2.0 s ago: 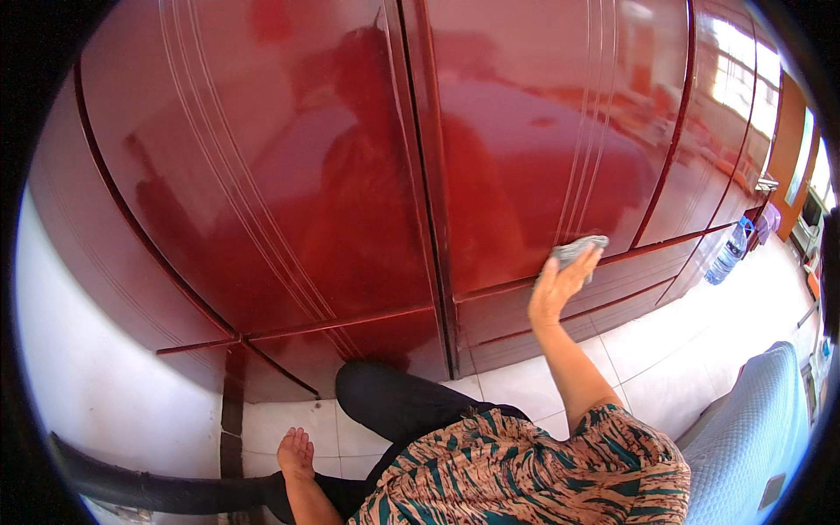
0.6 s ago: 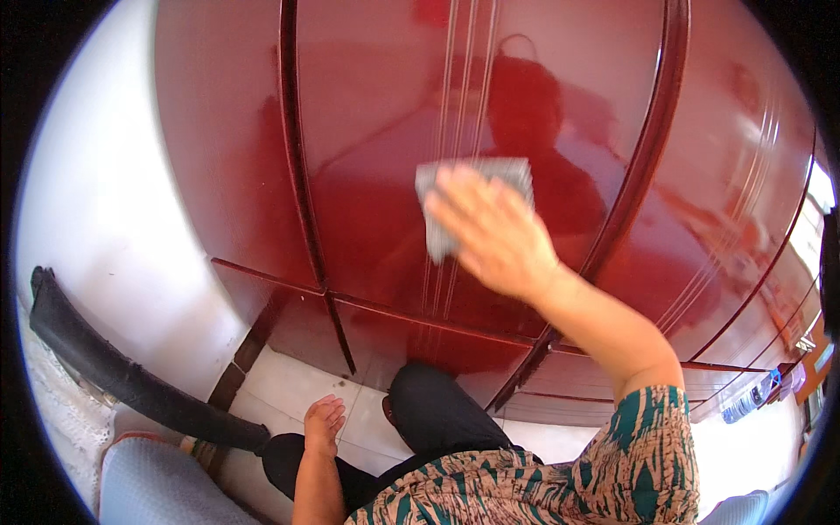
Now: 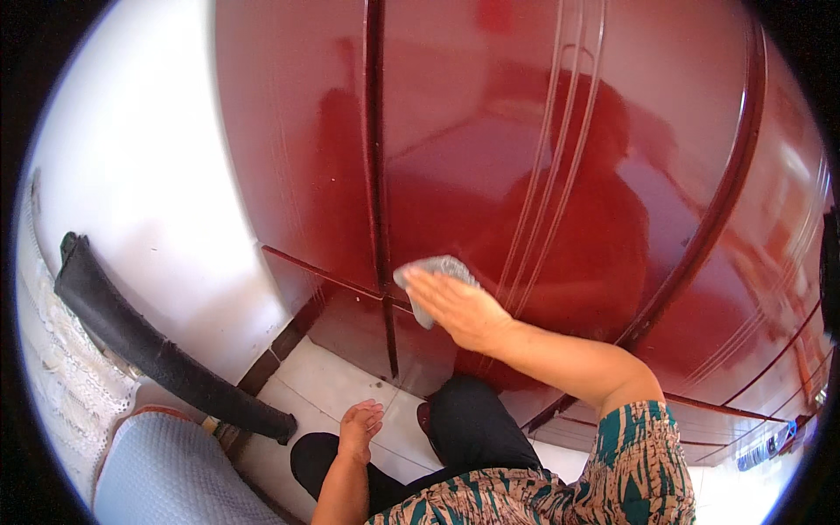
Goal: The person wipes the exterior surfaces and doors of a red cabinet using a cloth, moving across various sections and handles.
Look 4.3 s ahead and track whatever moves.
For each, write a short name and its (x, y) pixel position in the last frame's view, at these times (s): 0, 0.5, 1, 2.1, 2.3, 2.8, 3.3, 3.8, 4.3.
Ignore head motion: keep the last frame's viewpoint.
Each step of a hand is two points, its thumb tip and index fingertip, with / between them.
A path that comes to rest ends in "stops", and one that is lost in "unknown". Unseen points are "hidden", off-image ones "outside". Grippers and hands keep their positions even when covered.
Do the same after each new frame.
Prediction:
gray cleaning cloth: (434, 282) (422, 134) (383, 361) (321, 244) (345, 234) (314, 53) (334, 193) (239, 175) (291, 147)
left hand: (371, 409)/(372, 402) (370, 409)/(375, 405) (374, 394)/(382, 385) (361, 269)/(326, 241) (398, 259)/(349, 226) (349, 61)/(322, 25) (377, 226)/(339, 188) (244, 173)/(232, 167) (321, 167)/(286, 139)
right hand: (444, 313)/(414, 284) (404, 175)/(385, 126) (387, 362)/(378, 356) (369, 425)/(365, 418) (376, 435)/(372, 425) (373, 441)/(368, 435) (378, 451)/(371, 445) (378, 455)/(370, 448) (385, 451)/(377, 444)

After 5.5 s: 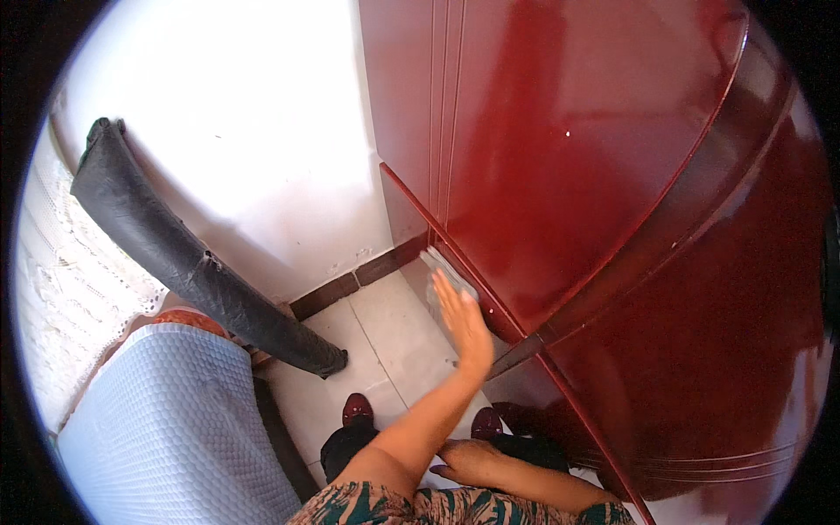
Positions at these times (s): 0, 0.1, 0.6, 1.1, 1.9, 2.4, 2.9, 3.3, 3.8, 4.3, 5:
gray cleaning cloth: (448, 278) (421, 245) (394, 232) (411, 232) (406, 243) (435, 295) (454, 306) (464, 332) (458, 353) (522, 368) (551, 422)
left hand: (463, 292)/(436, 271) (435, 258)/(412, 241) (397, 237)/(394, 235) (425, 247)/(407, 228) (406, 243)/(402, 237) (446, 305)/(429, 293) (479, 326)/(448, 303) (496, 360)/(466, 329) (459, 343)/(471, 347) (525, 380)/(507, 344) (538, 417)/(536, 397)
right hand: (432, 472)/(432, 454) (430, 472)/(427, 450) (433, 473)/(432, 450) (441, 471)/(442, 446) (443, 475)/(443, 449) (445, 476)/(442, 450) (443, 474)/(445, 451) (443, 477)/(447, 459) (444, 470)/(448, 457) (446, 458)/(445, 448) (526, 460)/(531, 432)

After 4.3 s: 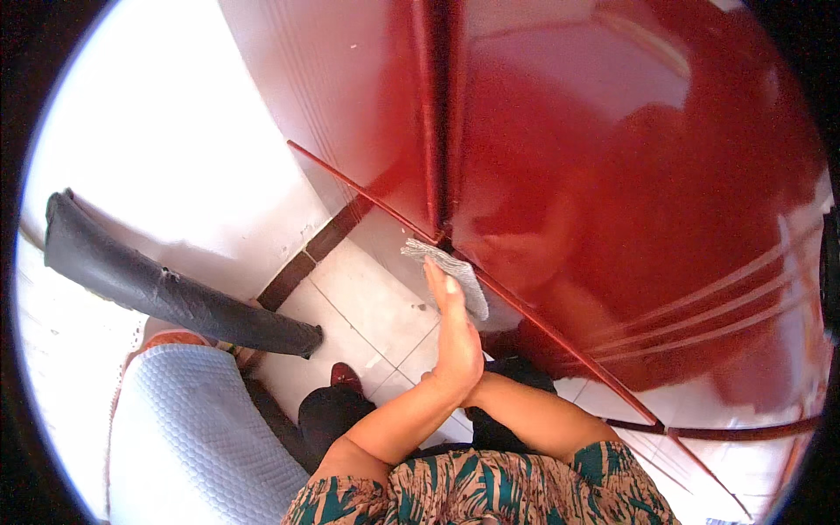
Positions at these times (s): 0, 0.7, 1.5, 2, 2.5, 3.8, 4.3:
gray cleaning cloth: (448, 273) (499, 320) (514, 310) (478, 310) (496, 351) (551, 375) (542, 379)
left hand: (447, 281)/(431, 258) (472, 313)/(476, 300) (433, 289)/(452, 279) (334, 289)/(351, 270) (241, 325)/(266, 304) (302, 312)/(328, 294) (291, 315)/(321, 300)
right hand: (421, 391)/(421, 383) (490, 368)/(486, 338) (520, 347)/(488, 318) (491, 344)/(464, 320) (503, 374)/(481, 359) (552, 405)/(531, 383) (539, 390)/(518, 377)

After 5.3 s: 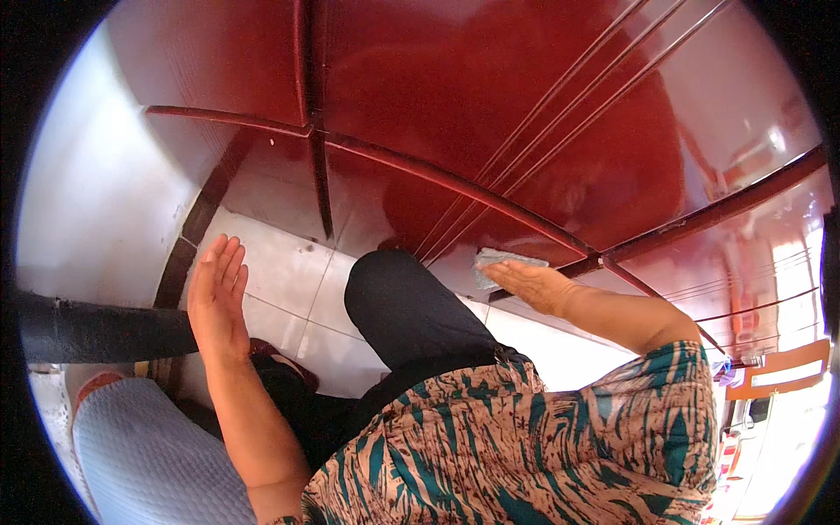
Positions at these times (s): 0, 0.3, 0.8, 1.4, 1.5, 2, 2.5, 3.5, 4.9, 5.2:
gray cleaning cloth: (505, 268) (476, 292) (451, 290) (498, 268) (499, 247) (496, 217) (562, 163) hidden (701, 34) (568, 203)
left hand: (205, 253)/(222, 237) (199, 255)/(216, 245) (214, 249)/(231, 240) (229, 230)/(243, 223) (231, 228)/(244, 219) (238, 224)/(249, 215) (242, 223)/(251, 212) (234, 224)/(244, 213) (228, 222)/(239, 212) (235, 225)/(245, 215)
right hand: (515, 291)/(487, 274) (494, 305)/(466, 294) (471, 312)/(449, 299) (509, 293)/(481, 271) (509, 280)/(482, 249) (497, 254)/(479, 222) (543, 215)/(548, 160) unknown

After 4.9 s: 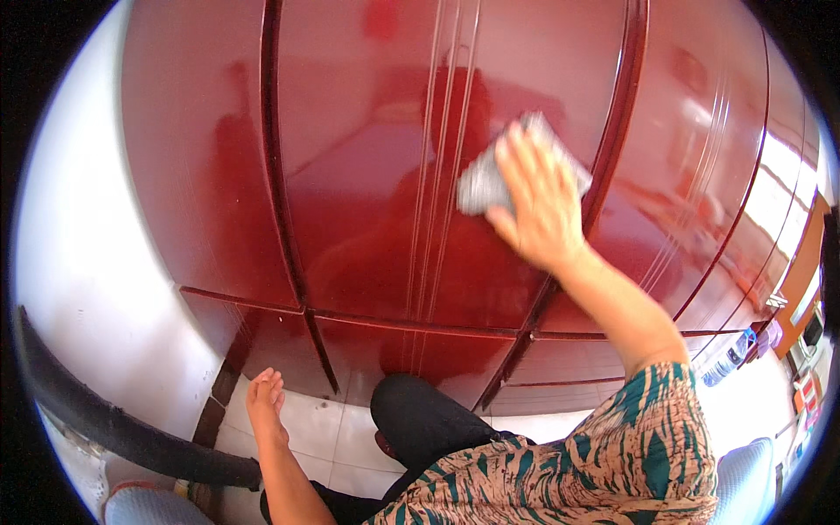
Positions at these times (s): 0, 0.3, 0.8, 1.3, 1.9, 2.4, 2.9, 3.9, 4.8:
gray cleaning cloth: (521, 168) (499, 315) (500, 59) (413, 241) (393, 79) (343, 190) (348, 229) (355, 316) (290, 367)
right hand: (490, 209)/(503, 145) (489, 341)/(474, 307) (464, 92)/(482, 28) (407, 286)/(375, 243) (374, 127)/(363, 61) (334, 237)/(308, 185) (350, 276)/(314, 235) (360, 338)/(331, 322) (304, 350)/(303, 352)

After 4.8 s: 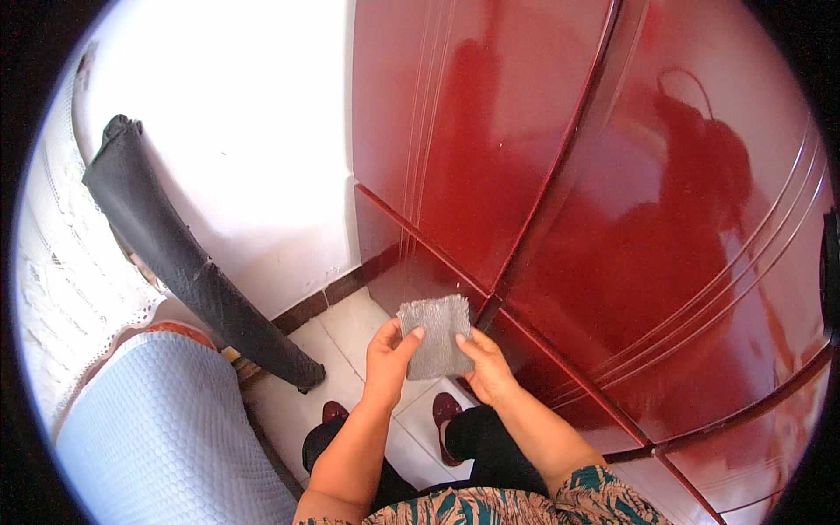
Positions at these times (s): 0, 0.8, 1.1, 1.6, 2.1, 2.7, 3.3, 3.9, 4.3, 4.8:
gray cleaning cloth: (436, 337) (477, 247) (554, 95) (441, 229) (562, 69) (390, 198) (411, 43) (409, 154) (444, 235) (456, 291)
left hand: (420, 332)/(420, 321) (511, 267)/(468, 224) (589, 140)/(562, 64) (466, 238)/(430, 203) (597, 119)/(556, 38) (411, 189)/(380, 180) (439, 53)/(404, 27) (434, 165)/(397, 137) (474, 258)/(439, 218) (447, 284)/(441, 256)
right hand: (458, 333)/(449, 326) (395, 376)/(389, 371) (387, 384)/(377, 385) (382, 393)/(375, 393) (383, 398)/(374, 395) (381, 405)/(374, 397) (388, 419)/(379, 412) (387, 416)/(381, 407) (389, 414)/(382, 401) (383, 404)/(378, 395)

